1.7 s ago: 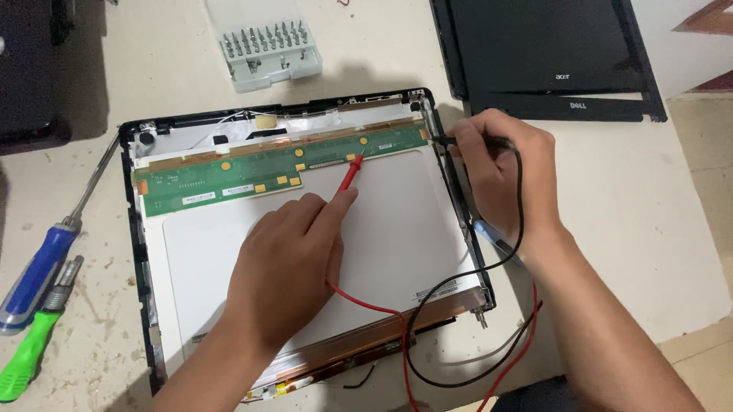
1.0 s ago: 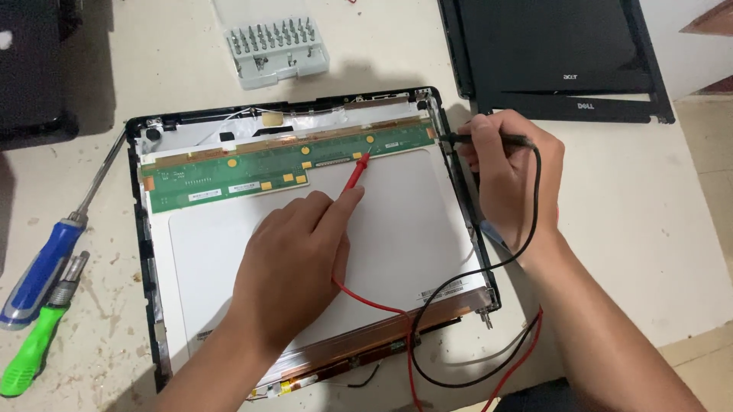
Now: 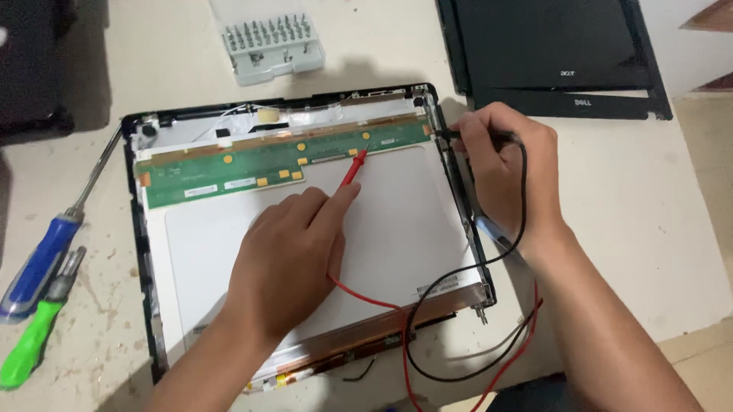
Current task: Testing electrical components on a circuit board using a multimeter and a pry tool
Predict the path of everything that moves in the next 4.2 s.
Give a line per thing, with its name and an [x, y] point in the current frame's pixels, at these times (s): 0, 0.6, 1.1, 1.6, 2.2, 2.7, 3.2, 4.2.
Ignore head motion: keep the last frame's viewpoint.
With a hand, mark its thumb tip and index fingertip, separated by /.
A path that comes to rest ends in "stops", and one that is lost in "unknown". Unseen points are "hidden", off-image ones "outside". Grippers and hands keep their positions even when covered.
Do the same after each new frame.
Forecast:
red multimeter probe: [350, 173] [411, 151] [414, 151] [237, 193] [244, 204] [238, 207] [225, 193] [227, 180]
black multimeter probe: [486, 136] [480, 133] [475, 134] [416, 164] [353, 196] [326, 182] [294, 197] [293, 196]
left hand: [324, 223]/[349, 188] [385, 203]/[403, 154] [391, 202]/[406, 154] [233, 247]/[256, 206] [248, 259]/[259, 254] [237, 267]/[251, 261] [222, 257]/[231, 220] [220, 271]/[226, 188]
right hand: [467, 117]/[451, 143] [451, 132]/[452, 144] [448, 136]/[446, 140] [414, 152]/[420, 172] [365, 209]/[364, 199] [350, 220]/[337, 184] [332, 226]/[311, 204] [330, 226]/[308, 202]

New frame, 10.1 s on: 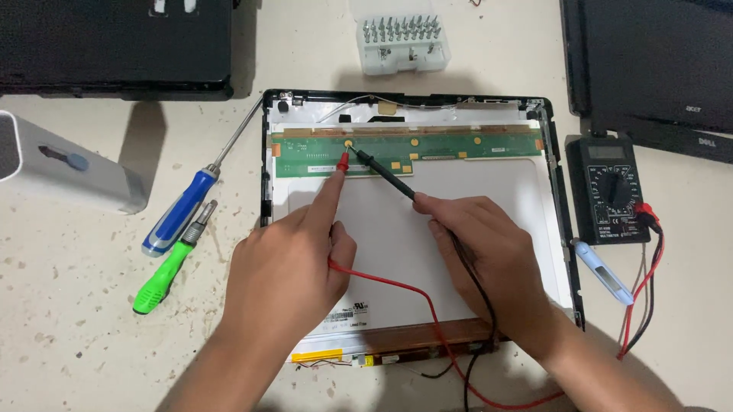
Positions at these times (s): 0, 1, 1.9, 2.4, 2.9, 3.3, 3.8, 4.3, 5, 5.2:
red multimeter probe: [342, 165] [343, 165] [342, 167] [343, 166] [343, 166] [343, 167] [344, 166] [355, 170] [369, 188] [368, 188]
black multimeter probe: [404, 190] [406, 190] [405, 190] [405, 190] [406, 189] [406, 190] [405, 190] [413, 192] [424, 215] [420, 217]
left hand: [327, 238]/[342, 165] [324, 245]/[342, 166] [325, 243]/[341, 167] [328, 244]/[342, 168] [329, 240]/[342, 165] [330, 243]/[343, 166] [325, 249]/[343, 166] [329, 253]/[351, 178] [338, 253]/[367, 190] [339, 250]/[365, 190]
right hand: [435, 223]/[418, 200] [436, 224]/[418, 201] [435, 224]/[418, 201] [438, 224]/[417, 202] [437, 222]/[418, 200] [438, 223]/[418, 202] [439, 224]/[418, 203] [446, 224]/[429, 206] [438, 240]/[422, 208] [438, 243]/[419, 211]

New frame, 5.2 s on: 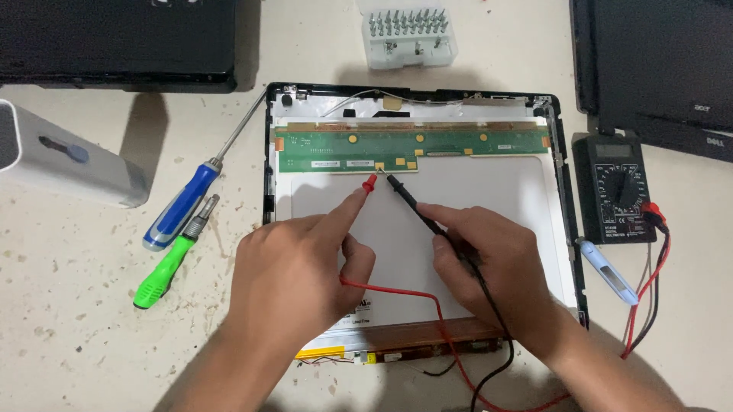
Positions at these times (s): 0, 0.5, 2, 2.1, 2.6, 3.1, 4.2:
red multimeter probe: [369, 184] [365, 183] [370, 183] [369, 183] [361, 185] [341, 184] [317, 183]
left hand: [339, 247]/[366, 187] [334, 244]/[361, 190] [348, 235]/[363, 194] [345, 233]/[362, 198] [332, 242]/[355, 197] [322, 242]/[339, 191] [309, 237]/[313, 204]

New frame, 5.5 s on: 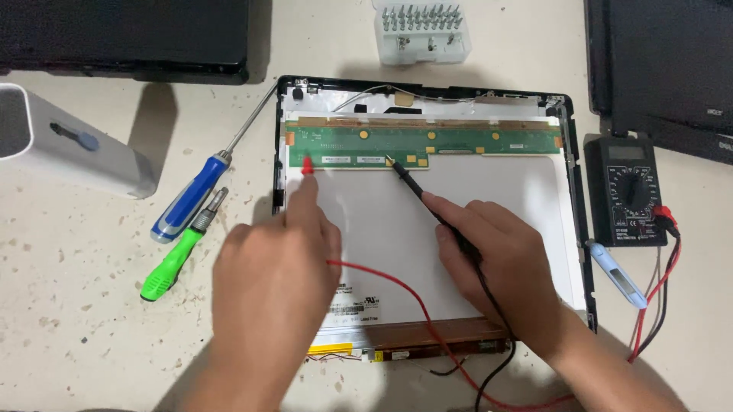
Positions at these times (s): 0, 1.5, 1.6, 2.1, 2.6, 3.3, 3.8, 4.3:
red multimeter probe: [307, 168] [398, 175] [396, 177] [393, 176] [395, 174] [407, 178] stops
black multimeter probe: [425, 198] [450, 209] [449, 210] [450, 207] [449, 207] [454, 214] stops
left hand: [313, 223]/[309, 187] [367, 222]/[392, 187] [366, 225]/[390, 192] [355, 234]/[388, 190] [342, 245]/[392, 193] [371, 223]/[402, 186] stops
right hand: [445, 230]/[427, 198] [462, 234]/[446, 207] [460, 233]/[445, 203] [464, 229]/[447, 200] [464, 230]/[447, 201] [469, 239]/[451, 214] [448, 224]/[452, 220] [449, 228]/[453, 221]

